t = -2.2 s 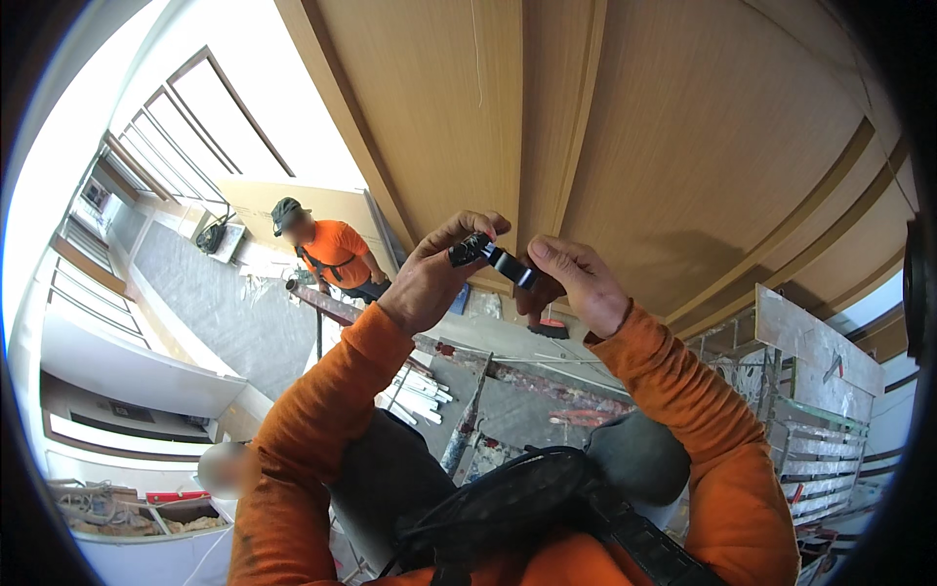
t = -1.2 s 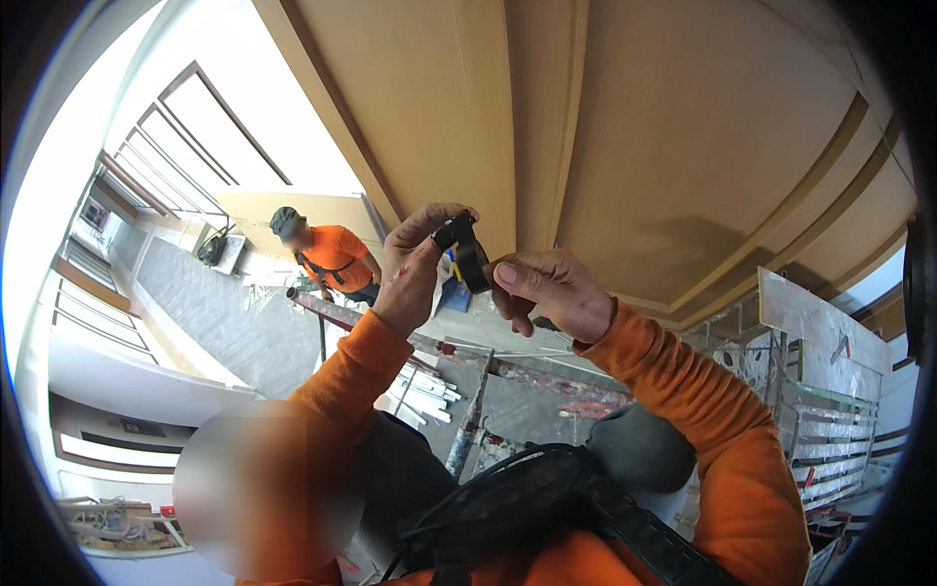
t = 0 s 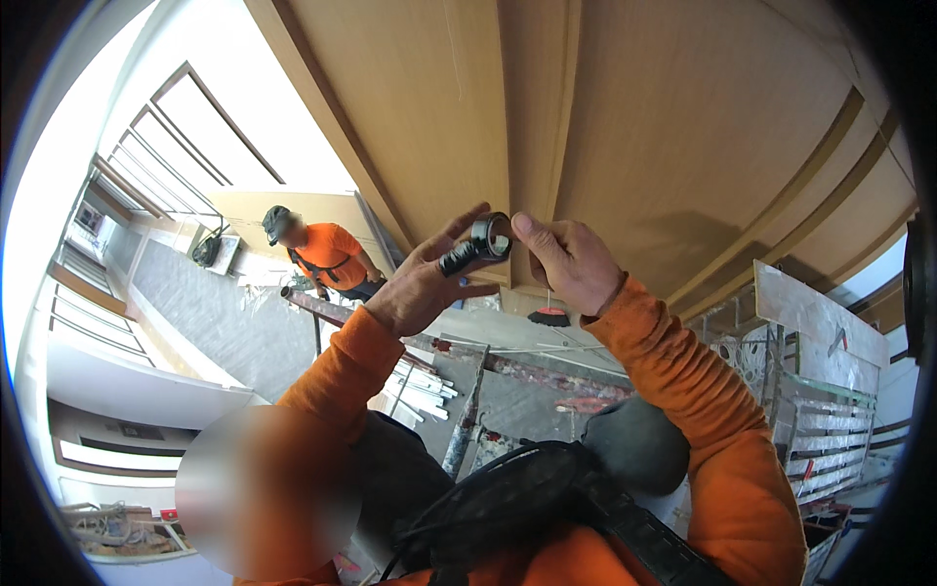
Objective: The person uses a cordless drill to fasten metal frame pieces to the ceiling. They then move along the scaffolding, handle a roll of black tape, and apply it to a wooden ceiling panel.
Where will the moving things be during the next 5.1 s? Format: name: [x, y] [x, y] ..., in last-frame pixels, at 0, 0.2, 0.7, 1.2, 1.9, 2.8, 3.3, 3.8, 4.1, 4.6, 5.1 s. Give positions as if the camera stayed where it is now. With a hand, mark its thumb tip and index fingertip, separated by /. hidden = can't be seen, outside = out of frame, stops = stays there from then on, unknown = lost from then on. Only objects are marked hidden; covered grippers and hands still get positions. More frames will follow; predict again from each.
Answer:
roll of black tape: [493, 237] [490, 232] [483, 254] [507, 262] [524, 253] [544, 294] [521, 288] [486, 279] [455, 271] [466, 272] [476, 272]
left hand: [475, 248]/[487, 217] [486, 264]/[502, 246] [454, 226]/[461, 214] [493, 272]/[523, 275] [477, 285]/[494, 299] [397, 256]/[413, 249] [357, 261]/[442, 231] [389, 267]/[487, 285] [398, 255]/[512, 302] [425, 243]/[519, 283] [439, 243]/[438, 210]
right hand: [512, 220]/[511, 260] [537, 204]/[495, 254] [492, 249]/[488, 265] [495, 291]/[483, 250] [520, 276]/[503, 251] [526, 278]/[520, 283] [529, 283]/[523, 282] [398, 253]/[385, 254] [402, 243]/[392, 254] [427, 225]/[421, 239] [437, 232]/[429, 238]

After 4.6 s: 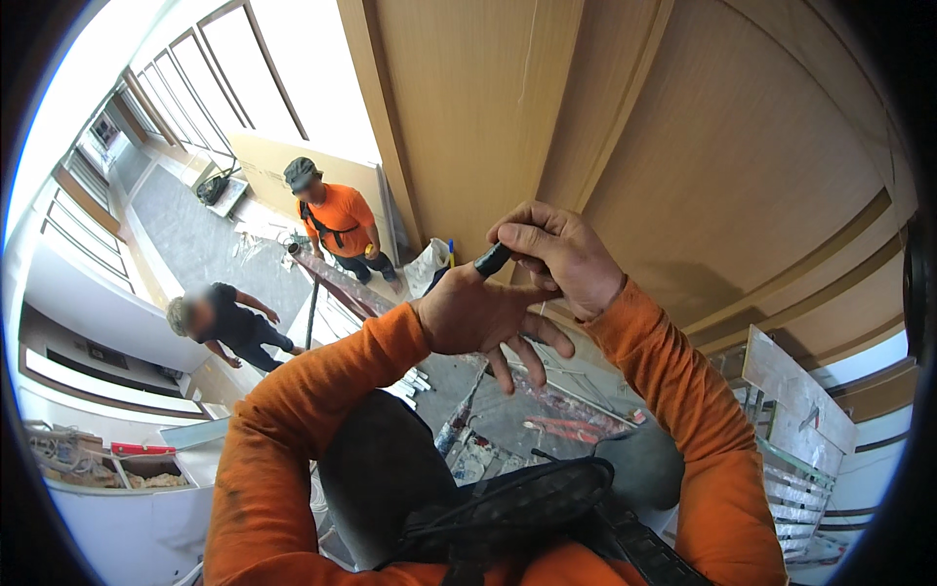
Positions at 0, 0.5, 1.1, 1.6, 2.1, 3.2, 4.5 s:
roll of black tape: [532, 276] [538, 278] [531, 286] [526, 291] [525, 294] [530, 262] [692, 223]
left hand: [496, 236]/[571, 298] [501, 239]/[499, 206] [385, 300]/[405, 268] [406, 339]/[411, 287] [437, 284]/[416, 205] [419, 238]/[468, 223] [644, 166]/[679, 171]
right hand: [505, 218]/[489, 231] [511, 228]/[496, 232] [532, 251]/[521, 251] [499, 258]/[490, 261] [500, 293]/[487, 272] [506, 263]/[490, 247] [642, 197]/[677, 160]

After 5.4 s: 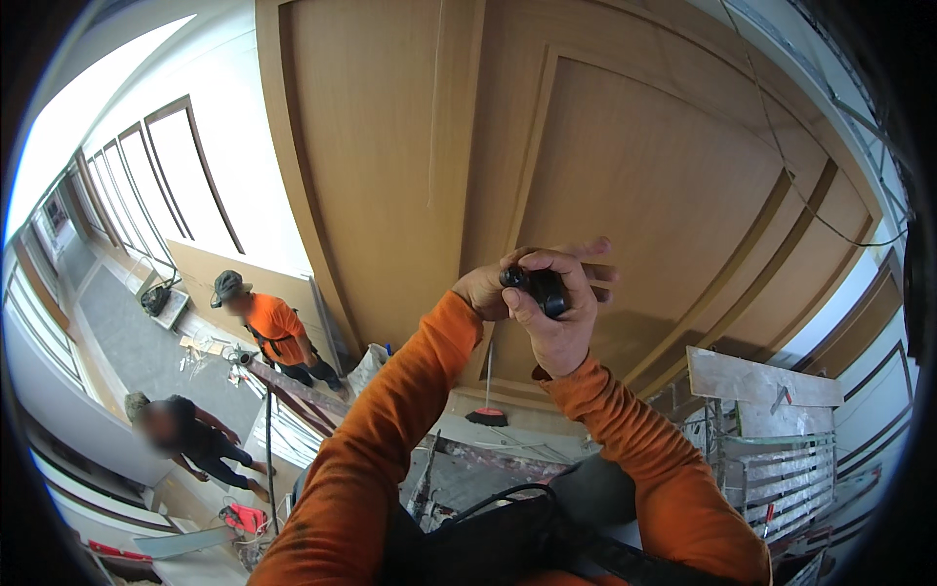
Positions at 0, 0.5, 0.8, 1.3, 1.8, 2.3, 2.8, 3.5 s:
roll of black tape: [548, 292] [544, 290] [540, 291] [548, 313] [529, 316] [538, 316] [551, 325] [527, 329]
left hand: [528, 272]/[603, 248] [520, 261]/[601, 244] [519, 264]/[598, 251] [525, 290]/[615, 266] [509, 309]/[601, 266] [485, 303]/[590, 261] [484, 307]/[579, 265] [491, 324]/[580, 276]
right hand: [504, 297]/[525, 262] [500, 294]/[516, 264] [502, 292]/[511, 265] [531, 284]/[513, 277] [506, 310]/[502, 302] [519, 303]/[510, 299] [536, 293]/[521, 304] [507, 351]/[499, 321]

